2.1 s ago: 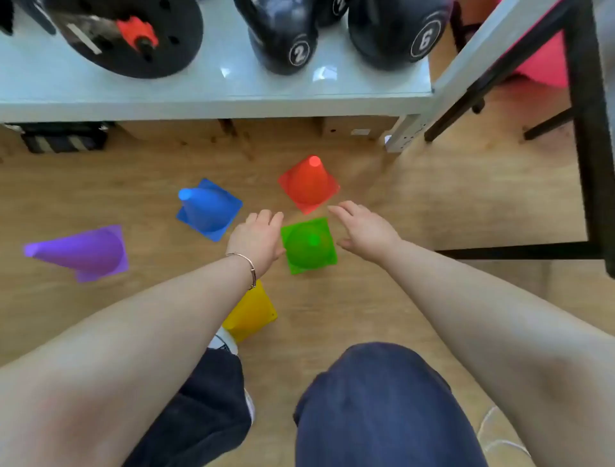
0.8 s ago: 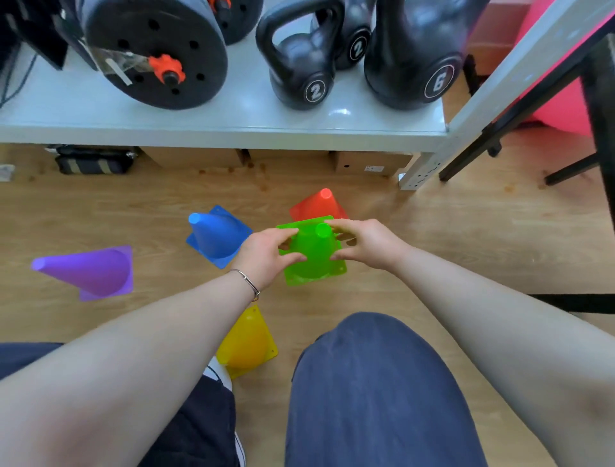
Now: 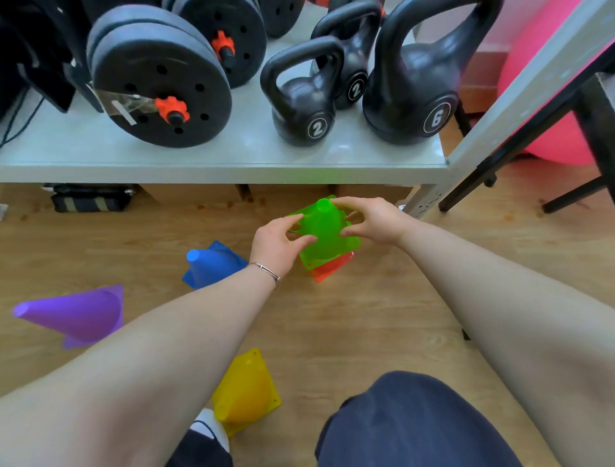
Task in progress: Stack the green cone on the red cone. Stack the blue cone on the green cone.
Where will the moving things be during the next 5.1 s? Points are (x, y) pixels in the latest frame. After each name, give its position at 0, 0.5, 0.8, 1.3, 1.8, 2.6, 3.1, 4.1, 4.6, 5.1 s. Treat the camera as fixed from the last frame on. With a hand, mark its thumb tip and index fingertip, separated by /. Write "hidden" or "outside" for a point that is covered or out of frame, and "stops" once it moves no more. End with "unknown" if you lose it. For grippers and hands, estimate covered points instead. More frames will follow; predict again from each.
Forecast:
green cone: (324, 232) (323, 249) (326, 252) (326, 260) (325, 273) (316, 276) stops
blue cone: (211, 266) (211, 266) (211, 266) (211, 266) (211, 266) (211, 266) (211, 266) (210, 275) (239, 247) (315, 240)
left hand: (316, 238)/(303, 214) (314, 249)/(303, 236) (316, 252)/(307, 239) (315, 265)/(309, 245) (314, 276)/(312, 258) (255, 267)/(247, 241) (185, 279)/(159, 254) (209, 289)/(191, 268) (227, 264)/(213, 231) (301, 252)/(296, 222)
right hand: (341, 236)/(330, 202) (337, 251)/(332, 222) (340, 253)/(335, 226) (339, 264)/(339, 240) (335, 279)/(338, 254) (332, 242)/(333, 209) (246, 253)/(238, 226) (224, 278)/(217, 251) (254, 252)/(251, 221) (329, 252)/(332, 218)

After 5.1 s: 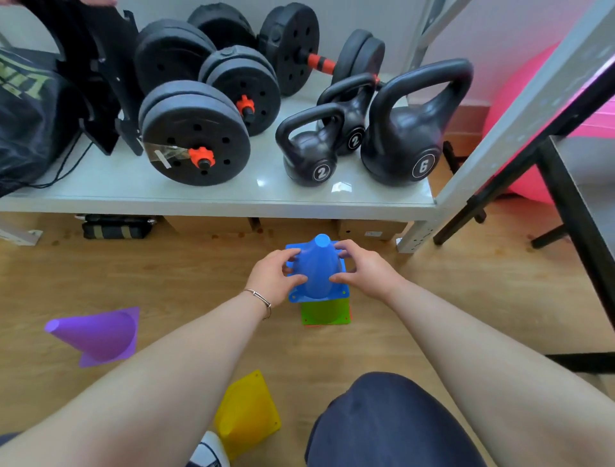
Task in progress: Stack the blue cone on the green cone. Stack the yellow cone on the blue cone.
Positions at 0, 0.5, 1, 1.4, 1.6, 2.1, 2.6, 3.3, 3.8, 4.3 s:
blue cone: (318, 269) (326, 288) (327, 298) (327, 298) (327, 298) (314, 304) stops
yellow cone: (245, 415) (245, 415) (245, 415) (245, 415) (245, 415) (245, 415) (245, 415) (245, 413) (250, 390) (261, 327)
left hand: (305, 279)/(301, 252) (316, 296)/(311, 272) (316, 308)/(312, 286) (316, 307)/(312, 286) (316, 305)/(308, 282) (274, 275)/(262, 246) (218, 320)/(201, 295) (225, 441)/(214, 401) (236, 415)/(221, 383) (245, 351)/(235, 317)
right hand: (330, 279)/(333, 249) (337, 295)/(340, 269) (337, 306)/(341, 283) (337, 307)/(341, 286) (341, 309)/(341, 283) (321, 273)/(322, 232) (283, 297)/(264, 263) (265, 414)/(242, 381) (268, 393)/(248, 358) (280, 335)/(264, 294)

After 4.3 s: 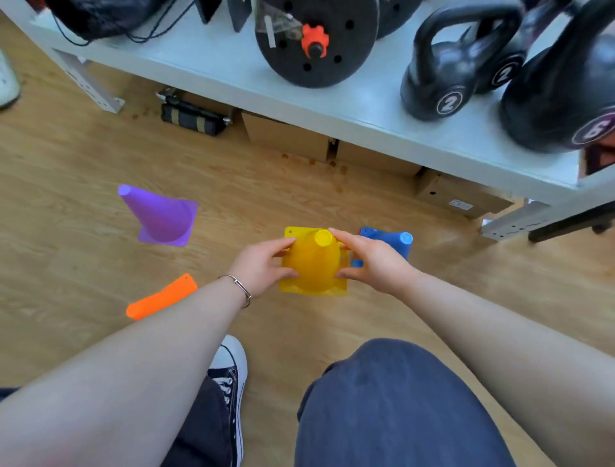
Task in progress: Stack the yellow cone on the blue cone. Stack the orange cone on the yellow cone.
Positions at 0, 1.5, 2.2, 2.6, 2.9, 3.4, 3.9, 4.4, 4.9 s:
yellow cone: (315, 260) (390, 258) (385, 250) stops
orange cone: (163, 298) (163, 298) (163, 298) (163, 298) (163, 298) (163, 298) (175, 309) (193, 294) (248, 242)
left hand: (296, 277)/(293, 241) (379, 266)/(378, 237) (372, 238)/(377, 205) (323, 207)/(319, 169) (230, 233)/(224, 199) (94, 283)/(74, 252) (152, 337)/(134, 310) (176, 315)/(158, 289) (232, 262)/(216, 231)
right hand: (337, 275)/(331, 228) (397, 270)/(408, 234) (438, 241)/(434, 228) (381, 202)/(391, 171) (293, 210)/(292, 181) (212, 263)/(210, 230) (192, 309)/(177, 280) (202, 301)/(188, 264) (257, 258)/(248, 214)

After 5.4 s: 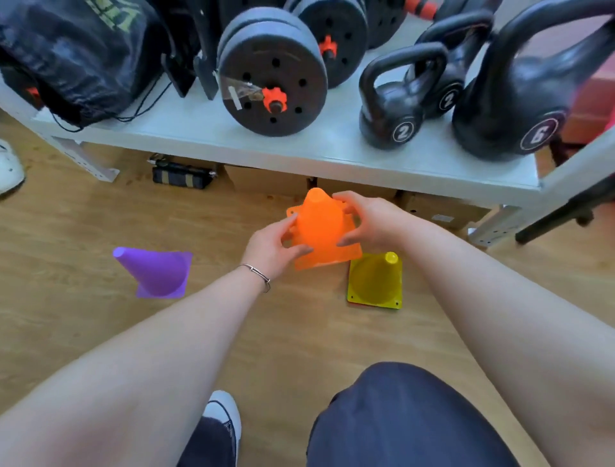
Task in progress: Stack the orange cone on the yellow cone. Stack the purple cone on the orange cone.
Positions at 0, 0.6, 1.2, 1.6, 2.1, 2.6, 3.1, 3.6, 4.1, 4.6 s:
orange cone: (322, 228) (391, 258) (382, 277) (381, 277) (377, 283) stops
purple cone: (157, 270) (157, 270) (157, 270) (157, 270) (157, 270) (157, 270) (157, 270) (157, 270) (160, 270) (195, 279)
left hand: (312, 250)/(298, 214) (377, 272)/(372, 238) (358, 280)/(363, 256) (355, 283)/(362, 258) (349, 258)/(343, 225) (267, 221)/(247, 187) (156, 240)/(123, 217) (115, 275)/(78, 262) (134, 276)/(133, 264) (179, 289)/(175, 269)
right hand: (338, 246)/(334, 194) (399, 277)/(406, 234) (395, 290)/(398, 255) (399, 290)/(398, 258) (414, 250)/(418, 222) (343, 217)/(353, 185) (227, 223)/(225, 190) (163, 248)/(160, 219) (171, 273)/(168, 249) (200, 283)/(193, 258)

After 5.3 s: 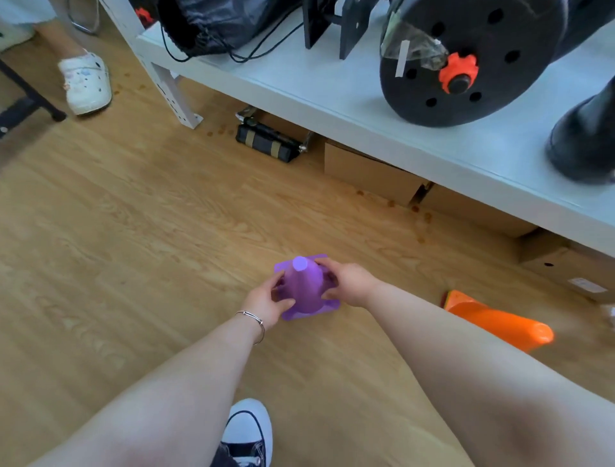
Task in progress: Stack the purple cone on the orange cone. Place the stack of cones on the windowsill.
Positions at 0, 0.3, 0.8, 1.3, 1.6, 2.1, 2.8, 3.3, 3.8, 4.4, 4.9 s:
orange cone: (498, 322) (498, 322) (498, 322) (498, 322) (498, 322) (498, 322) (498, 322) (488, 389) (479, 393) hidden hidden
purple cone: (305, 286) (335, 296) (368, 296) (466, 269) (545, 293) (505, 333) (471, 331) (461, 339) (455, 343) outside hidden
left hand: (291, 305)/(285, 275) (317, 309)/(316, 276) (349, 307)/(353, 272) (452, 286)/(463, 235) (531, 314)/(543, 260) (497, 352)/(498, 307) (445, 337)/(447, 306) (442, 334)/(438, 339) (428, 338)/(421, 330) outside unknown
right hand: (325, 297)/(317, 260) (354, 309)/(347, 271) (388, 319)/(388, 274) (500, 305)/(511, 245) (585, 336)/(599, 272) (533, 369)/(544, 323) (509, 366)/(513, 333) (500, 352)/(495, 352) (502, 368)/(491, 361) outside unknown

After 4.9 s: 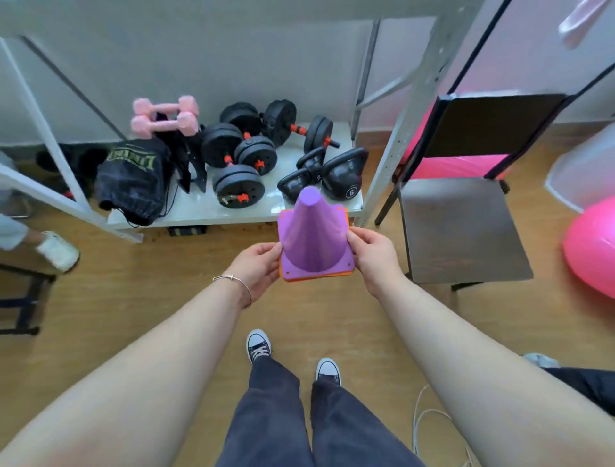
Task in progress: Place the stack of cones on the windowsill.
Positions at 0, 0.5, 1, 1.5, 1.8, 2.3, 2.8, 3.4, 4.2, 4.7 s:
orange cone: (318, 276) (272, 209) outside outside outside outside outside outside outside outside
purple cone: (314, 236) (282, 112) (151, 2) outside outside outside outside outside outside outside
red cone: hidden (290, 208) (179, 145) (147, 82) (147, 26) outside outside outside outside outside
left hand: (282, 246)/(288, 249) (232, 152)/(244, 138) (101, 77)/(109, 34) outside outside outside outside outside outside outside
right hand: (344, 233)/(340, 232) (336, 136)/(332, 129) (230, 59)/(245, 25) outside outside outside outside outside outside outside

